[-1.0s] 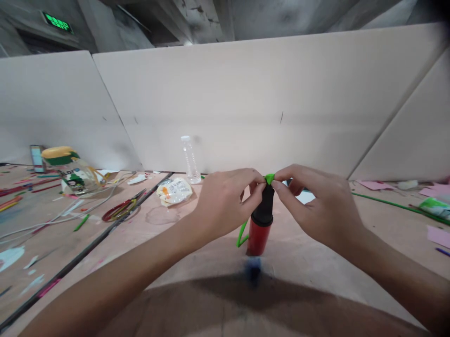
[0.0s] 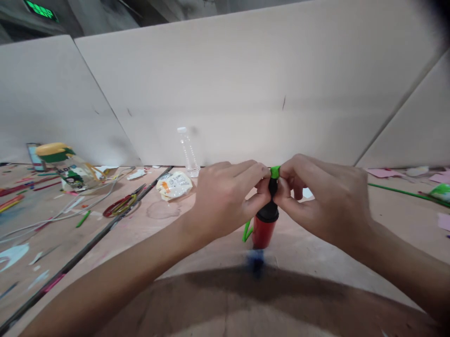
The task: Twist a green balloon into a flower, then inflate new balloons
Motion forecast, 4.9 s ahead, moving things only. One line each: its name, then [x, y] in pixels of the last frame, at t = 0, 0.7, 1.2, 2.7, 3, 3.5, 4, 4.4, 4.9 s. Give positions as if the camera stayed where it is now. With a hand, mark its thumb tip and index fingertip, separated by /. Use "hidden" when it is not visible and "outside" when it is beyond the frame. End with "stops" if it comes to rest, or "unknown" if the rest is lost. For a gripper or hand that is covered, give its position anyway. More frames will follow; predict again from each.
long lime-green balloon: [275, 172] [272, 169] [270, 169] [266, 176] [271, 164] [255, 165] [254, 167] [240, 171] [242, 165]
red and black hand pump: [266, 224] [265, 220] [265, 221] [262, 217] [262, 212] [254, 211] [253, 212] [251, 213] [255, 218]
left hand: [260, 178]/[264, 186] [264, 175]/[266, 177] [255, 177]/[259, 184] [279, 212]/[270, 205] [276, 210]/[268, 202] [275, 205]/[266, 211] [273, 204]/[269, 191] [272, 209]/[265, 207] [273, 232]/[262, 227]
right hand: [289, 180]/[289, 188] [282, 176]/[282, 183] [283, 178]/[282, 186] [278, 196]/[278, 212] [264, 194]/[248, 164] [256, 174]/[237, 179] [256, 186]/[237, 177] [248, 173]/[243, 193] [249, 166]/[262, 188]

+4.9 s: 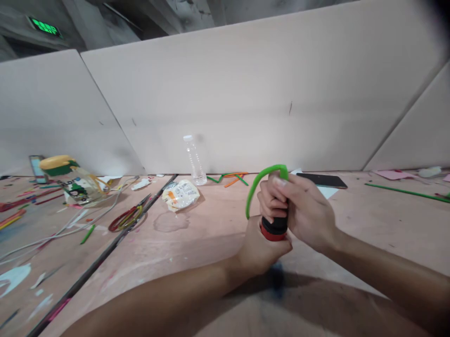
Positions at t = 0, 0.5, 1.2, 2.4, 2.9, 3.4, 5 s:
long lime-green balloon: [259, 177] [291, 121] [279, 127] [260, 89] [361, 54] [286, 63] hidden
red and black hand pump: [274, 232] [278, 238] [279, 241] [283, 238] [284, 233] [285, 237] [294, 245]
left hand: [290, 244]/[278, 240] [301, 258]/[287, 247] [306, 264]/[291, 245] [312, 262]/[292, 247] [313, 265]/[295, 250] [315, 269]/[298, 248] [316, 277]/[299, 258]
right hand: [268, 178]/[283, 201] [281, 177]/[310, 206] [274, 194]/[297, 222] [275, 189]/[305, 212] [306, 147]/[361, 184] [282, 181]/[319, 208] unknown

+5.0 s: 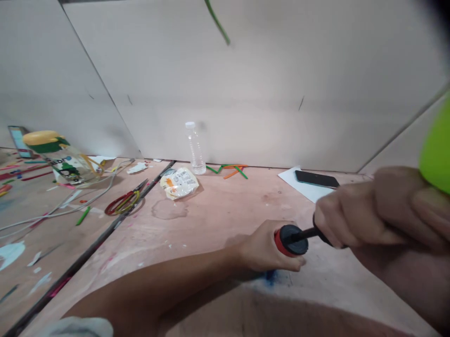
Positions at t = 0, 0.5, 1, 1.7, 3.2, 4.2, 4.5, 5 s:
long lime-green balloon: hidden [443, 66] [282, 116] [268, 116] [416, 76] [243, 108] outside [245, 66]
red and black hand pump: [291, 241] [295, 243] [289, 252] [292, 249] [291, 240] stops
left hand: [309, 271]/[295, 253] [311, 276]/[303, 256] [307, 279]/[295, 262] [313, 282]/[297, 259] [311, 282]/[298, 259] [316, 293]/[294, 258] [311, 286]/[297, 258] [308, 292]/[296, 259]

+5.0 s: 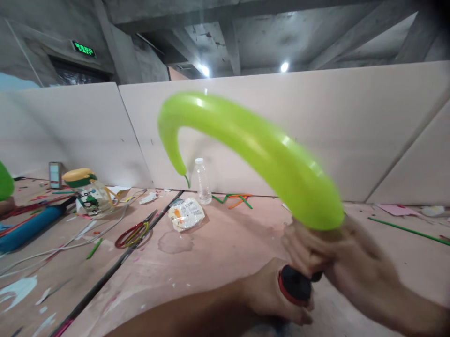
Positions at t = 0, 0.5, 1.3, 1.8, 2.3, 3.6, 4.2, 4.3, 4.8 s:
long lime-green balloon: [243, 133] [246, 145] [295, 63] [240, 119] [233, 132] [208, 250] [185, 271] [181, 270] [172, 263]
red and black hand pump: [294, 285] [295, 288] [294, 288] [293, 285] [293, 293] [297, 265] stops
left hand: outside/[307, 308] outside/[305, 305] outside/[308, 312] outside/[307, 306] outside/[304, 305] outside [274, 285]/[265, 260] [269, 286]/[260, 267] [261, 283]/[260, 275]
right hand: [295, 230]/[328, 268] [291, 242]/[315, 275] [306, 227]/[342, 260] [303, 231]/[333, 278] [309, 256]/[327, 293] [314, 258]/[331, 281] [299, 263]/[308, 274] [298, 266]/[306, 276] [296, 274]/[299, 279]

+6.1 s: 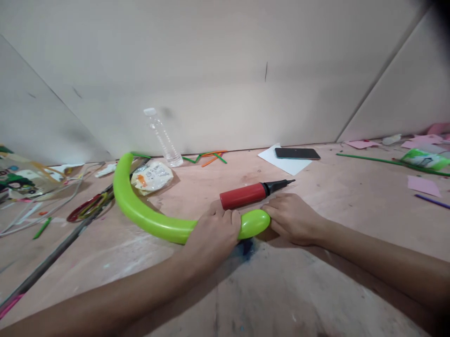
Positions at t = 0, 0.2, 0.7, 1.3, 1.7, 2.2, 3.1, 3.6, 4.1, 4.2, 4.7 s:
long lime-green balloon: [144, 217] [145, 217] [151, 212] [150, 212] [152, 210] [151, 212] [145, 200] stops
left hand: [230, 227]/[232, 224] [229, 226]/[232, 226] [237, 233]/[237, 237] [238, 232]/[236, 235] [253, 235]/[247, 230] [254, 232]/[247, 233] [251, 230]/[244, 236] stops
right hand: [267, 218]/[269, 223] [269, 220]/[277, 230] [272, 219]/[279, 228] [260, 226]/[261, 234] [262, 222]/[263, 231] [260, 224]/[262, 232] [257, 224]/[262, 233] stops

